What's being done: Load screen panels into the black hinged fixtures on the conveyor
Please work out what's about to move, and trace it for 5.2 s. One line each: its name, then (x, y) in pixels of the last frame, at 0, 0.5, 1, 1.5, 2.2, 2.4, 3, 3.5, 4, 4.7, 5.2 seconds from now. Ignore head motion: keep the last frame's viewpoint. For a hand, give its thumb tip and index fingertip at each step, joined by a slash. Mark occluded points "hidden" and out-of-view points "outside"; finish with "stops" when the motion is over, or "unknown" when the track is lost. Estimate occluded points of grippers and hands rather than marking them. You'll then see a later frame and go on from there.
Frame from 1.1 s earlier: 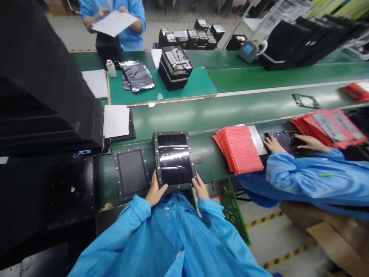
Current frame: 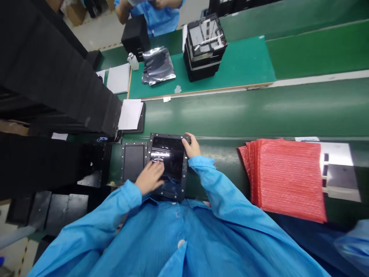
black studded fixture lid with two stickers: (134, 163) (134, 163) (136, 163) (135, 170) (165, 171) (167, 169) (166, 170) (158, 168) (158, 168) hidden hidden
black studded fixture lid with small sticker: (92, 164) (92, 164) (92, 164) (92, 164) (92, 164) (92, 164) (92, 164) (94, 167) (108, 168) (165, 163) (163, 165)
left hand: (163, 177)/(164, 166) (161, 196)/(168, 191) (128, 168)/(126, 161) (131, 165)/(131, 157) (156, 198)/(159, 191) (150, 197)/(150, 185) (151, 192)/(148, 189) (83, 164)/(79, 164) (102, 170)/(107, 168) (150, 160)/(147, 149) (178, 177)/(177, 163)
right hand: (182, 140)/(183, 134) (170, 147)/(164, 145) (165, 196)/(164, 179) (156, 193)/(159, 179) (177, 159)/(175, 161) (195, 159)/(193, 157) (183, 135)/(180, 137) (121, 163)/(124, 159) (111, 175)/(115, 170) (184, 177)/(188, 165) (200, 173)/(201, 161)

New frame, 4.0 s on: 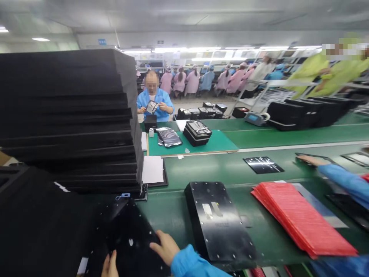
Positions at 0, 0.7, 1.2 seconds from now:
black studded fixture lid with small sticker: (128, 241) (208, 218) (208, 220)
left hand: (118, 247)/(121, 244) (201, 213)/(190, 200) (234, 232)/(226, 213)
right hand: (153, 245)/(153, 237) (242, 229)/(232, 216) (249, 225)/(240, 210)

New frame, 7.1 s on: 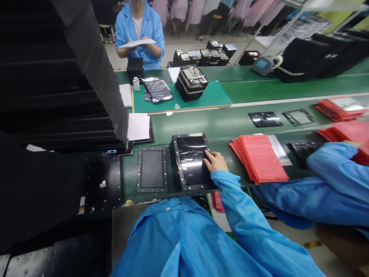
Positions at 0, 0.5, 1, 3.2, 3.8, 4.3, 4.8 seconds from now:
black studded fixture lid with small sticker: (152, 169) (152, 169) hidden (157, 165) (191, 170) (211, 158) (203, 160)
glossy black screen panel: (193, 160) (191, 163) (189, 157) (194, 159) (205, 155) hidden hidden
black slotted fixture base: (193, 162) (189, 165) (185, 158) (191, 160) (191, 160) (191, 160) hidden
right hand: (203, 159)/(203, 152) (216, 179)/(210, 171) (203, 153)/(204, 141) (202, 194)/(197, 183) (201, 170)/(188, 167) (218, 159)/(208, 157) (219, 139)/(212, 136)

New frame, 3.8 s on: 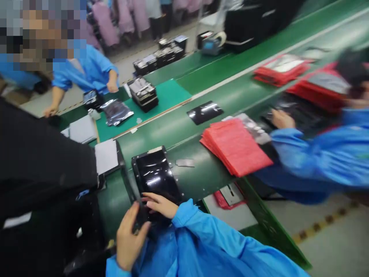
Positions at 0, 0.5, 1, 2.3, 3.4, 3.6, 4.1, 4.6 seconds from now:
black studded fixture lid with small sticker: (133, 206) (152, 184) (159, 180) (147, 191) hidden hidden hidden hidden
black studded fixture lid with torn sticker: (81, 231) (81, 231) (81, 231) (106, 233) (157, 189) (158, 187) (130, 195) (132, 196)
small flat gray pry tool: (184, 162) (184, 162) (184, 162) hidden (183, 173) (183, 171) (183, 166) (191, 166)
left hand: (143, 217)/(136, 202) (185, 209)/(172, 189) (159, 226)/(142, 212) (97, 241)/(98, 237) (146, 189)/(132, 182) (151, 186)/(134, 178) (139, 208)/(126, 185) (140, 188)/(138, 186)
right hand: (149, 199)/(144, 195) (165, 178)/(162, 176) (168, 153)/(166, 148) (113, 230)/(118, 223) (184, 176)/(182, 166) (183, 180)/(176, 173) (179, 172)/(177, 164) (173, 183)/(172, 167)

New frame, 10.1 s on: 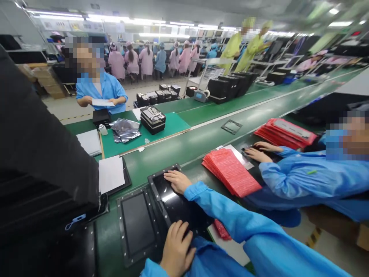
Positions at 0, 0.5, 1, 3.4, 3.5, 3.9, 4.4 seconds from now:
black studded fixture lid with torn sticker: (137, 223) (139, 218) (145, 226) (179, 203) (179, 203) hidden hidden
black studded fixture with white torn label: (69, 258) hidden hidden hidden (137, 241) (174, 208) (174, 210)
left hand: (188, 243)/(189, 230) (135, 226)/(127, 222) (152, 236)/(144, 222) unknown
right hand: (170, 182)/(161, 179) (195, 248)/(184, 228) (179, 234)/(169, 216) (161, 241)/(157, 215) (158, 241)/(157, 210) (192, 199)/(189, 183) (201, 188)/(198, 180)

